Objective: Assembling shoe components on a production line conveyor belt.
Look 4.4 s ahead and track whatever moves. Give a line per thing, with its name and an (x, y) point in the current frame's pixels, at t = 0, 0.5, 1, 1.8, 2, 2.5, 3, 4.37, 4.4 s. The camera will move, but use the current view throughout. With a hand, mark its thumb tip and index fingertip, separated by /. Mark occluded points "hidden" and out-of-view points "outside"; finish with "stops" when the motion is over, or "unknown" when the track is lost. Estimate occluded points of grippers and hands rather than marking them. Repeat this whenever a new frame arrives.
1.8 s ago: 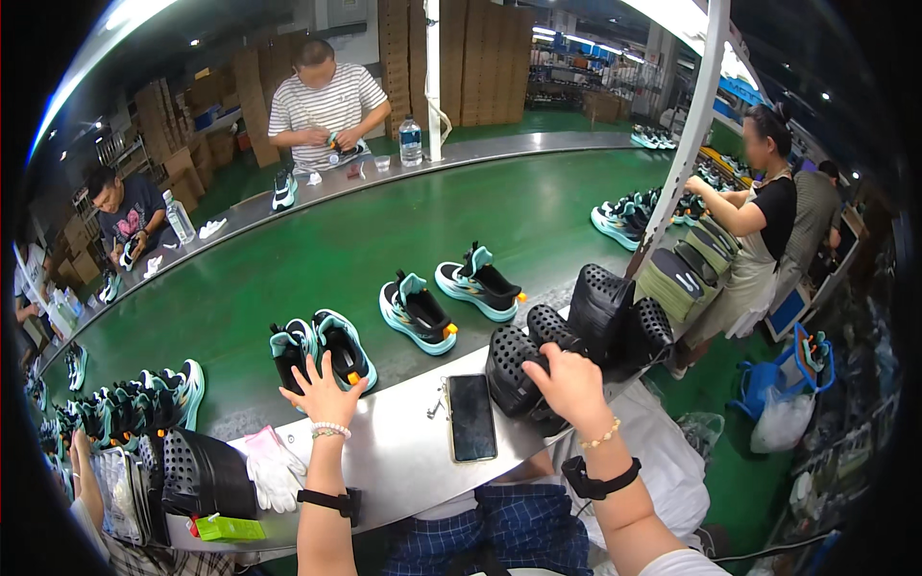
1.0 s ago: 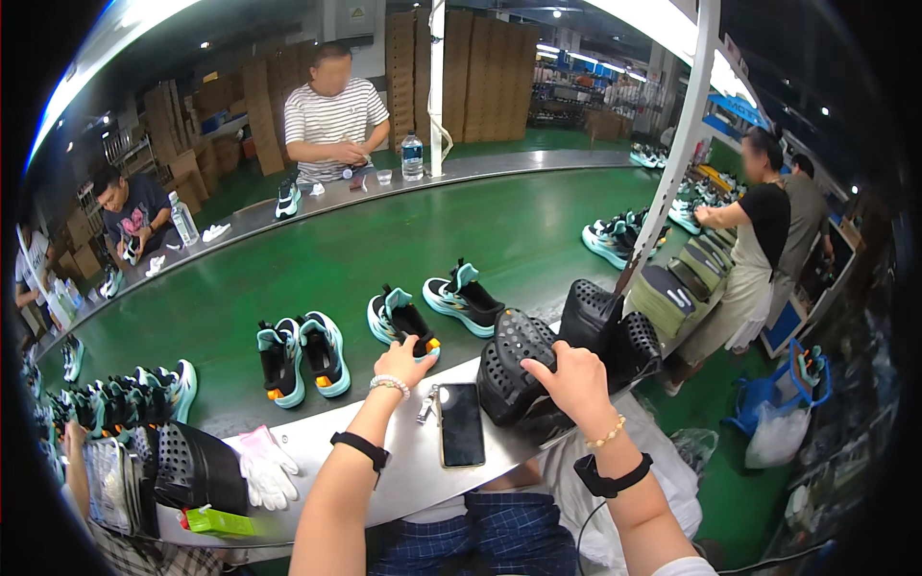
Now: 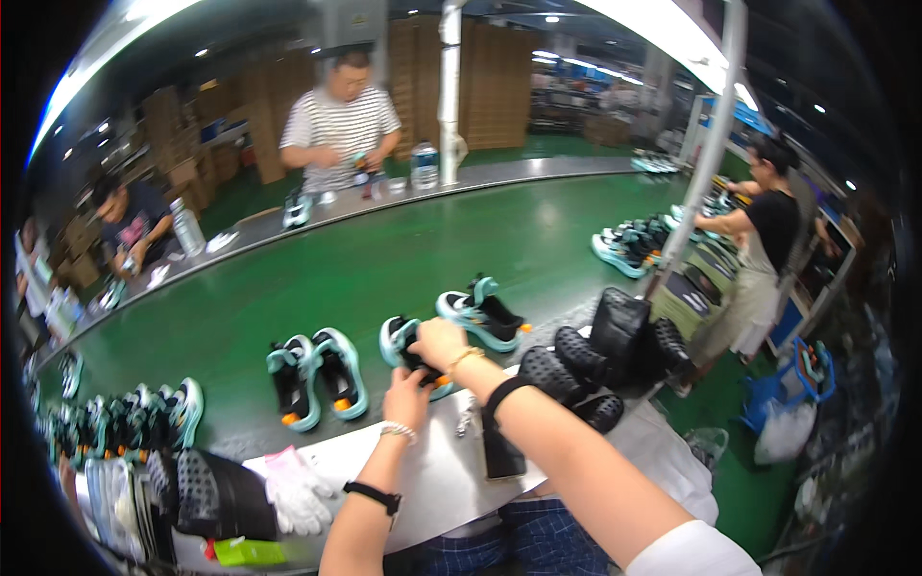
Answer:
black and teal sneaker: (411, 353) (398, 349) (405, 355) (389, 355) (385, 361) (376, 368) (342, 370) stops
black and teal sneaker: (483, 315) (483, 315) (483, 315) (483, 315) (483, 315) (483, 315) (454, 329) (381, 361) (382, 359)
black perforated shoe insert: (579, 353) (579, 353) (579, 353) (579, 353) (579, 353) (577, 354) (574, 355) (401, 361) (402, 360)
left hand: (425, 388)/(419, 376) (405, 399)/(398, 389) (371, 370)/(358, 358) (391, 364)/(359, 349) (390, 378)/(359, 352) (366, 373)/(345, 344) (472, 352)/(463, 327) (408, 398)/(403, 390) (408, 397)/(403, 389)
right hand: (407, 352)/(420, 344) (391, 347)/(392, 352) (393, 386)/(399, 380) (389, 405)/(394, 389) (391, 409)/(393, 394) (524, 343)/(526, 322) (576, 375)/(592, 352) (398, 355)/(400, 358) (398, 355)/(400, 356)

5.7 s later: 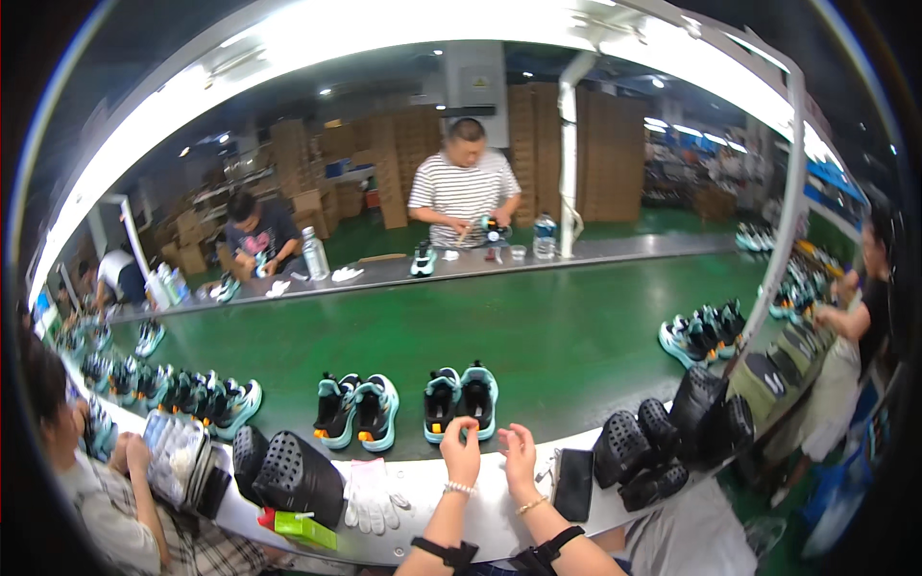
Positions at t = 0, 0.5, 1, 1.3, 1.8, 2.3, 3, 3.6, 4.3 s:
left hand: (471, 429)/(473, 425) (479, 455)/(481, 453) (481, 451)/(493, 451) (481, 453)/(490, 457) (486, 457)/(484, 458) (486, 459)/(482, 455) (488, 456)/(489, 465) (493, 454)/(489, 459) (485, 456)/(482, 458)
right hand: (508, 433)/(506, 426) (492, 459)/(492, 445) (489, 459)/(501, 435) (484, 464)/(492, 440) (485, 464)/(485, 449) stops

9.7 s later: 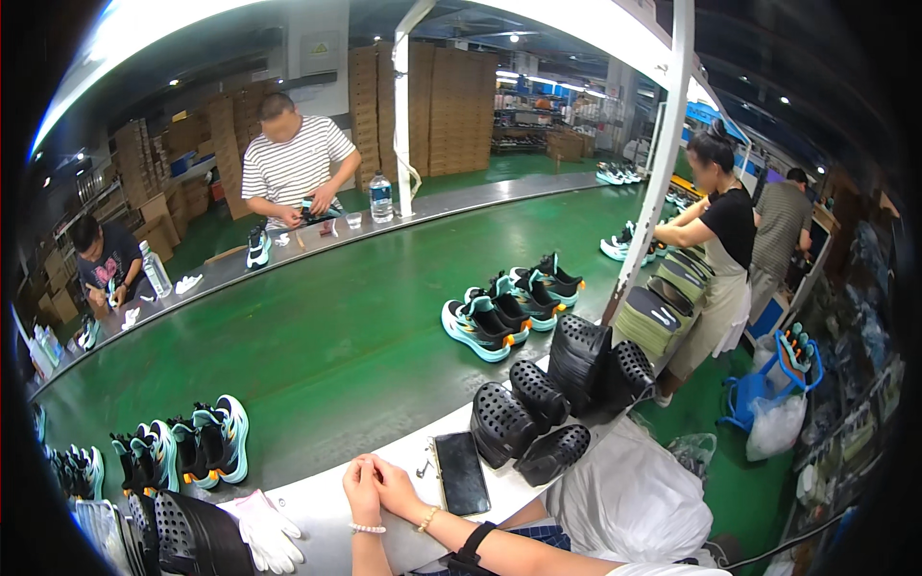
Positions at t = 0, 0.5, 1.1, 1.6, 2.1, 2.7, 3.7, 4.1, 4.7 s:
left hand: (365, 460)/(372, 472) (368, 462)/(375, 466) (377, 457)/(381, 457) (375, 459)/(381, 459) (373, 459)/(379, 459) (371, 462)/(377, 467) (366, 460)/(373, 466) (367, 459)/(366, 457) (367, 454)/(370, 446)

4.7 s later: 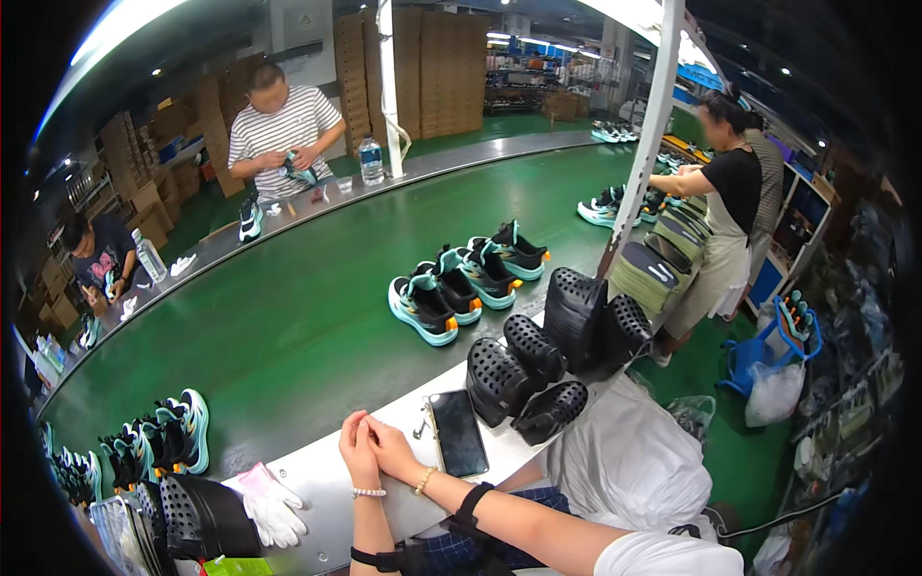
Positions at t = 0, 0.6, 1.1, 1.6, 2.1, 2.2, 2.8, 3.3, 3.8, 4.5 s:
black and teal sneaker: (452, 291) (452, 291) (452, 291) (452, 291) (452, 291) (452, 291) (452, 291) (452, 291) (452, 291) (396, 335)
left hand: (360, 421)/(362, 413) (357, 423)/(359, 412) (362, 423)/(363, 413) (362, 422)/(365, 412) (363, 423)/(364, 413) (363, 424)/(364, 414) (363, 421)/(365, 411) (330, 426)/(336, 418) (406, 350)/(387, 321) (400, 361)/(388, 358)
right hand: (360, 431)/(360, 426) (357, 433)/(355, 424) (361, 432)/(359, 422) (362, 432)/(360, 425) (362, 432)/(360, 425) (361, 433)/(359, 426) (362, 430)/(360, 422) (397, 420)/(390, 407) (510, 376)/(531, 365) (499, 385)/(532, 380)

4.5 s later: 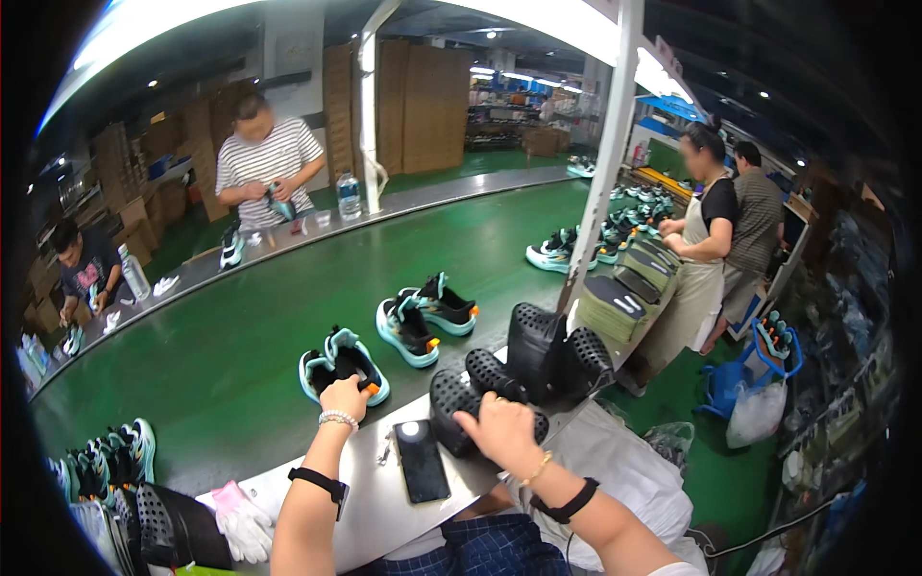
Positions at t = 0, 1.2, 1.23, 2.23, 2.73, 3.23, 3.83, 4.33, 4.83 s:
black and teal sneaker: (320, 377) (285, 401) (284, 400) (292, 394) (287, 401) (300, 406) (254, 405) stops
black and teal sneaker: (357, 364) (318, 386) (318, 386) (318, 386) (318, 386) (318, 386) (310, 395) (294, 404) (291, 396)
black perforated shoe insert: (457, 403) (329, 396) (327, 398) hidden hidden hidden hidden hidden hidden
black perforated shoe insert: (494, 374) (494, 374) (494, 374) (494, 374) (494, 374) (498, 376) (475, 337) (318, 399) (318, 403)
left hand: (368, 391)/(357, 387) (297, 379)/(297, 385) (298, 380)/(298, 383) (314, 400)/(287, 376) (299, 411)/(284, 387) (299, 407)/(275, 380) (333, 421)/(313, 407) (326, 427)/(314, 410) (319, 431)/(307, 416)
right hand: (457, 416)/(490, 411) (304, 388)/(313, 394) (305, 389)/(314, 395) (313, 448)/(317, 425) (307, 458)/(303, 428) (498, 385)/(515, 361) (469, 371)/(491, 348) (294, 396)/(309, 385) (305, 394)/(307, 390)

